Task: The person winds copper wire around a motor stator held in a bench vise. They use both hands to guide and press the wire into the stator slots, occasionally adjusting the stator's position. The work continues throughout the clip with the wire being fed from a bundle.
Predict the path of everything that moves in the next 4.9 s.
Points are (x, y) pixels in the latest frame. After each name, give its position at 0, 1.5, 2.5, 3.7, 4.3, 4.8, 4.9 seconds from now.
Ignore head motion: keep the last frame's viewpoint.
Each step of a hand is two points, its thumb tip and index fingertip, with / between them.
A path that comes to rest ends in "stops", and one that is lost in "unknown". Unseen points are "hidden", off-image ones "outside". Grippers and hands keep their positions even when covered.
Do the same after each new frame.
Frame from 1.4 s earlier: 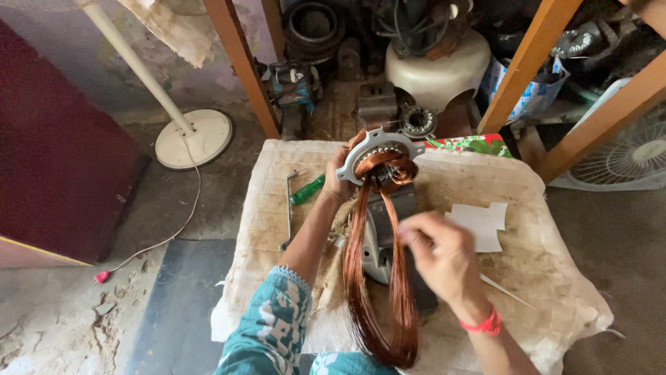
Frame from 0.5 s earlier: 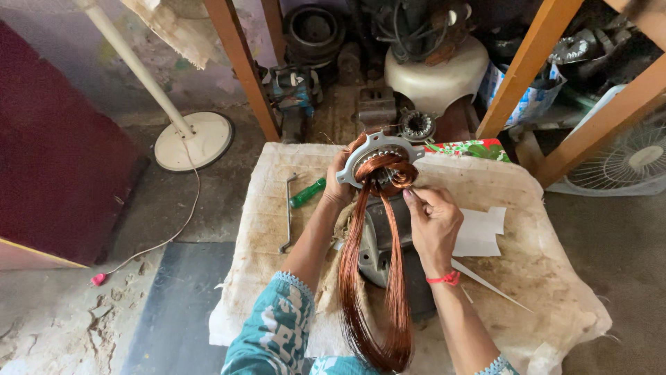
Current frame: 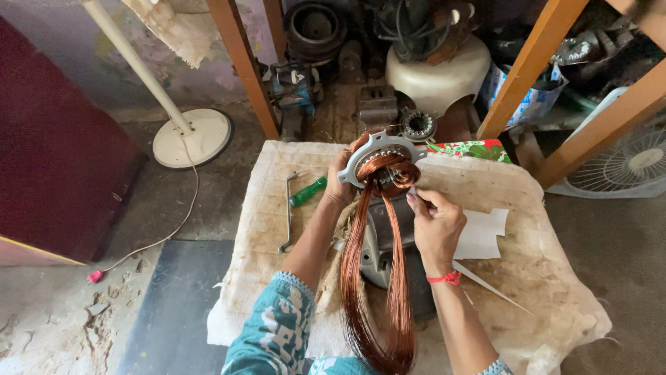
small white insulation paper piece: (412, 191) hidden hidden (379, 183) hidden hidden hidden
right hand: (413, 195)/(417, 191) (381, 182)/(384, 187) (385, 175)/(385, 185) (386, 181)/(389, 179) (383, 178)/(394, 187) stops

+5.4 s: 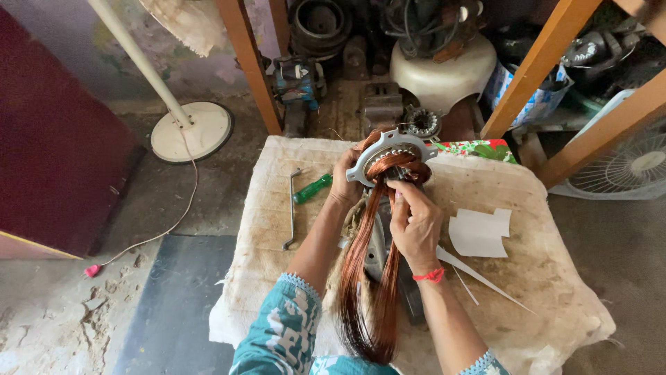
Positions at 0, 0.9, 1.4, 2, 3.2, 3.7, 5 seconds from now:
long loop of copper wire: (368, 283) (379, 288) (369, 287) (384, 289) (379, 298) (384, 295) (363, 276)
left hand: (361, 154)/(380, 136) (359, 156)/(378, 136) (358, 152)/(377, 134) (350, 126)/(374, 132) (377, 213)/(366, 203) (362, 280)/(366, 299) (368, 219)/(364, 213)
right hand: (399, 191)/(391, 181) (395, 183)/(397, 185) (400, 181)/(399, 184) (395, 206)/(400, 201) (401, 244)/(390, 240) (409, 239)/(398, 238) (396, 109)/(379, 112)

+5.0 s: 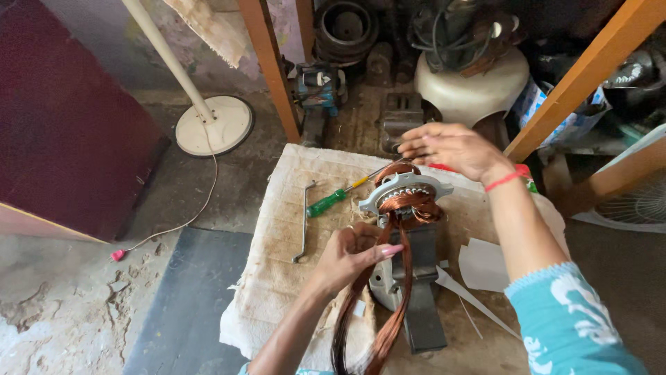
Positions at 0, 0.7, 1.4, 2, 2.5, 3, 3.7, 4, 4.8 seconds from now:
motor stator with copper windings: (406, 196) (409, 195) (410, 194) (399, 194) (423, 202) (430, 198) (410, 193) stops
long loop of copper wire: (375, 304) (375, 301) (367, 282) (375, 331) (380, 341) (380, 343) (372, 308) stops
left hand: (387, 252)/(382, 241) (389, 220)/(403, 223) (378, 230)/(389, 216) (405, 231)/(389, 193) (418, 221)/(413, 195) (436, 232)/(451, 206) (357, 235)/(355, 233) (363, 235)/(357, 238) (358, 232)/(354, 238)
right hand: (426, 139)/(408, 138) (392, 168)/(376, 175) (384, 180)/(376, 181) (415, 222)/(404, 195) (465, 232)/(478, 212) (453, 224)/(453, 211) (475, 236)/(468, 230) (479, 235)/(470, 230) (466, 237)/(449, 235)

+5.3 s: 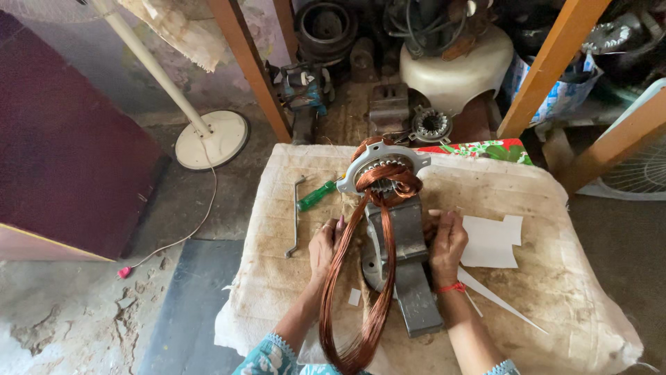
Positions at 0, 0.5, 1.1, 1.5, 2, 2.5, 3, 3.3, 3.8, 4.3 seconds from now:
motor stator with copper windings: (384, 172) (384, 172) (384, 172) (387, 173) (387, 172) (389, 172) (390, 170) (394, 175) (390, 174) (397, 171)
left hand: (341, 221)/(342, 228) (323, 209)/(330, 206) (367, 165)/(372, 159) (376, 153)/(389, 143) (385, 152)/(396, 146) (386, 152)/(398, 145) (383, 153)/(393, 143) (383, 159)/(391, 150) (374, 205)/(372, 201) (372, 202)/(374, 207)
right hand: (449, 212)/(431, 214) (450, 213)/(433, 217) (425, 183)/(416, 187) (433, 185)/(420, 189) (415, 198)/(417, 204) (417, 199)/(420, 205) (416, 199)/(418, 203) (440, 155)/(430, 162) (397, 158)/(393, 149) (416, 198)/(412, 191)

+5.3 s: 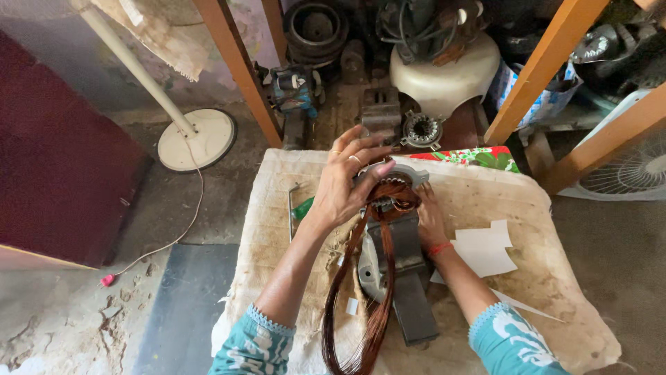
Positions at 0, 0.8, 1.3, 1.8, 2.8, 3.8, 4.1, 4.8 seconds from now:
motor stator with copper windings: (391, 185) (390, 184) (387, 184) (386, 189) (379, 191) (374, 187) (386, 189) (397, 195)
long loop of copper wire: (360, 298) (360, 298) (360, 298) (360, 298) (360, 298) (375, 312) (450, 311) (461, 304)
left hand: (387, 169)/(386, 148) (360, 195)/(360, 185) (336, 183)/(345, 188) (353, 171)/(373, 166) (357, 154)/(369, 165) (326, 204)/(350, 204) (339, 213)/(368, 210) (401, 184)/(388, 122)
right hand: (422, 206)/(418, 187) (416, 212)/(416, 194) (420, 209)/(419, 192) (439, 179)/(437, 157) (406, 173)/(400, 170) (382, 152)/(373, 147) (378, 165)/(366, 159) (390, 174)/(386, 165)

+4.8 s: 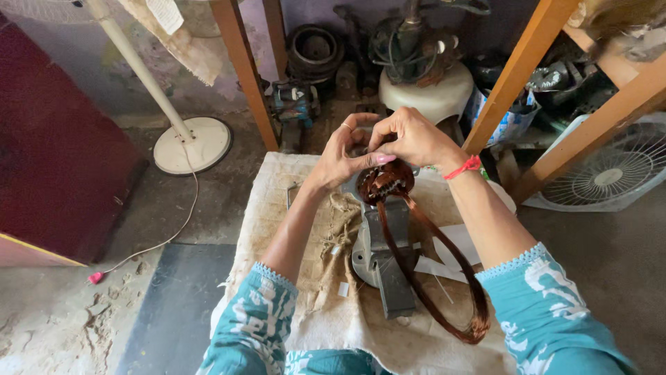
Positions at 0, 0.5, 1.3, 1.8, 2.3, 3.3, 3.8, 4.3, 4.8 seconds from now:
long loop of copper wire: (434, 271) (426, 262) (427, 261) (428, 261) (426, 261) (422, 261) (423, 262) (423, 254) (428, 263)
left hand: (390, 159)/(380, 115) (368, 159)/(361, 140) (355, 197)/(340, 177) (356, 214)/(353, 210) (355, 154)/(369, 162) (335, 167)/(339, 174) (334, 172)/(342, 178) (336, 170)/(344, 182) (333, 173)/(324, 175)
right hand: (380, 156)/(377, 149) (385, 148)/(383, 139) (386, 153)/(379, 147) (385, 149)/(380, 142) (385, 149)/(382, 142) (381, 150)/(379, 143) (381, 146)/(379, 142) (381, 143)/(382, 139) (437, 161)/(443, 141)

